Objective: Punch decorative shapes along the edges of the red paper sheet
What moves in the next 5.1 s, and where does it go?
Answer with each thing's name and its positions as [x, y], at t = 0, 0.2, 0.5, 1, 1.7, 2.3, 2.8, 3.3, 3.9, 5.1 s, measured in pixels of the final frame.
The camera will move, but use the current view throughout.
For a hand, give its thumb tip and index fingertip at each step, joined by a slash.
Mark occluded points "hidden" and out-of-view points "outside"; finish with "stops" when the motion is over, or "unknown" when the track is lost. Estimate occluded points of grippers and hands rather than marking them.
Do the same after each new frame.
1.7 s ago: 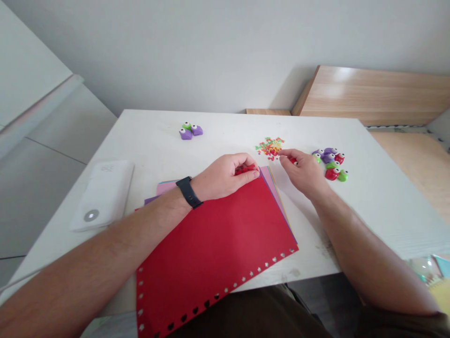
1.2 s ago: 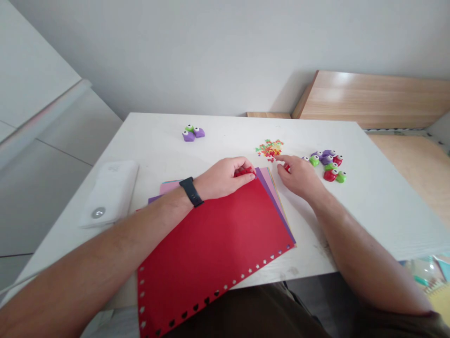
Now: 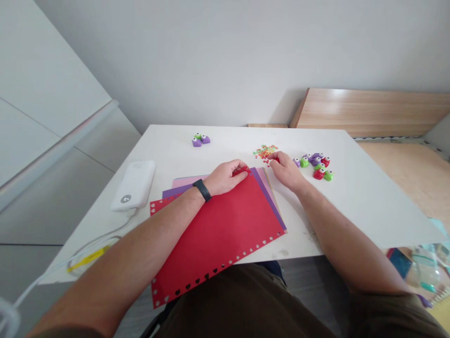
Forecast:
red paper sheet: [212, 225] [212, 226] [213, 227] [214, 226] [213, 222] [211, 223] [212, 224] [213, 224] [212, 224] [215, 214]
red craft punch: [274, 160] [269, 162] [260, 169] [255, 173] [258, 171] [257, 174] [256, 176] [252, 177] [252, 178] [260, 175]
purple paper sheet: [221, 221] [221, 221] [221, 221] [221, 221] [221, 221] [221, 221] [221, 221] [221, 221] [221, 221] [223, 212]
left hand: [250, 174]/[248, 173] [249, 174]/[248, 172] [247, 174]/[248, 171] [248, 172]/[249, 173] [249, 169]/[251, 171] [249, 170]/[251, 173] [249, 172]/[251, 173] [250, 172]/[252, 173] [247, 193]/[245, 187] [245, 194]/[242, 179]
right hand: [272, 161]/[268, 160] [266, 165]/[262, 159] [258, 174]/[255, 169] [258, 176]/[256, 173] [262, 177]/[256, 172] [261, 180]/[254, 175] [261, 183]/[257, 177] [257, 185]/[255, 181] [259, 186]/[255, 181] [278, 176]/[273, 173]

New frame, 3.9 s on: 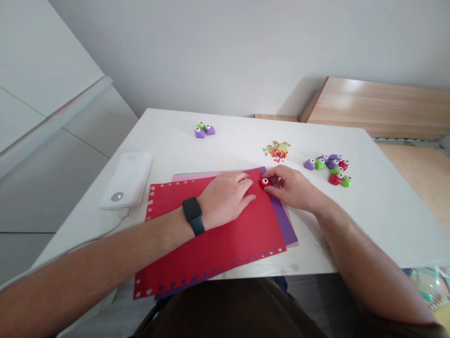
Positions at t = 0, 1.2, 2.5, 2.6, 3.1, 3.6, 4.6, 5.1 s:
red paper sheet: [214, 226] [218, 215] [223, 211] [223, 211] [223, 210] [225, 210] [227, 204] [224, 208]
red craft punch: [265, 183] [276, 181] stops
purple paper sheet: [226, 223] [227, 215] [231, 212] [231, 212] [232, 211] [232, 212] [231, 209] [231, 208]
left hand: [254, 195]/[252, 187] [251, 195]/[248, 178] [254, 191]/[252, 170] [247, 188]/[245, 167] [225, 277]/[240, 209] [200, 258]/[209, 214] [196, 250]/[205, 214] [202, 257]/[205, 219]
right hand: [268, 187]/[263, 181] [289, 178]/[283, 174] stops

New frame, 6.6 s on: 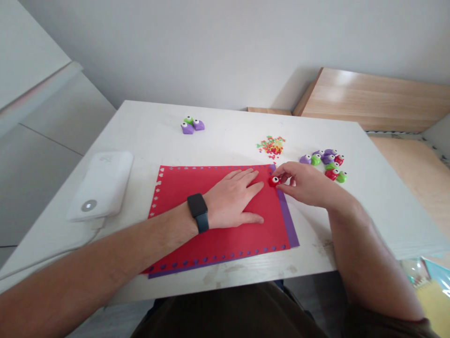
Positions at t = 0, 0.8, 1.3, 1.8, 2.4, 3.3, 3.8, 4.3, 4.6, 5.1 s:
right hand: [280, 184]/[275, 180] [281, 184]/[275, 178] [280, 183]/[274, 178] [281, 182]/[274, 179] [280, 182]/[273, 178] [280, 182]/[274, 178] [280, 182]/[274, 179] [280, 182]/[273, 178] [284, 180]/[275, 171] [283, 174]/[282, 178]

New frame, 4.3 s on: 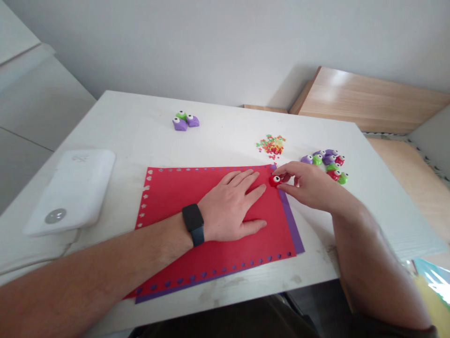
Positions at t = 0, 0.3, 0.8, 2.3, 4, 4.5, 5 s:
right hand: [281, 184]/[274, 179] [285, 182]/[276, 172] [284, 175]/[282, 180] [281, 184]/[274, 180] [274, 175]/[288, 182] unknown

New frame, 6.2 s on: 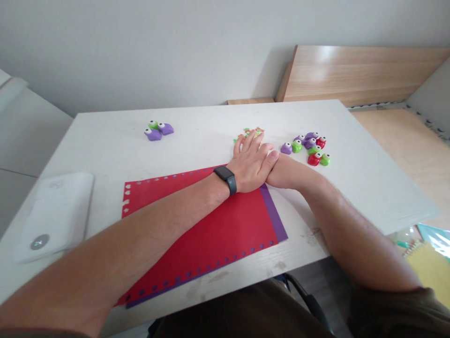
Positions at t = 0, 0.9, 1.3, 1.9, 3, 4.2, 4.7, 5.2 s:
red craft punch: hidden [255, 171] [257, 168] [261, 157] [262, 164] [259, 162] [259, 163] [261, 159]
left hand: [275, 154]/[273, 150] [217, 195]/[210, 171] [211, 199]/[206, 174] stops
right hand: [259, 171]/[246, 173] [254, 176]/[256, 166] [260, 171]/[260, 167] [262, 160]/[263, 155] [261, 165]/[256, 162] [257, 167]/[255, 165] [257, 165]/[254, 164] [259, 160]/[257, 156]

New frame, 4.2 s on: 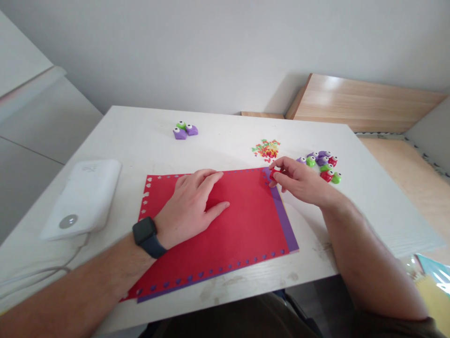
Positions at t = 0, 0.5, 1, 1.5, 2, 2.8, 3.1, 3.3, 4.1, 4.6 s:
red craft punch: [275, 172] [275, 172] [277, 170] [280, 161] [281, 159] [275, 178] [271, 175] stops
right hand: [274, 176]/[271, 174] [273, 174]/[270, 173] [275, 170]/[273, 166] [278, 160]/[277, 157] [280, 157]/[279, 154] [277, 182]/[272, 177] [276, 179]/[269, 173] [276, 178]/[268, 172] [275, 175]/[266, 169] [275, 174]/[266, 166]

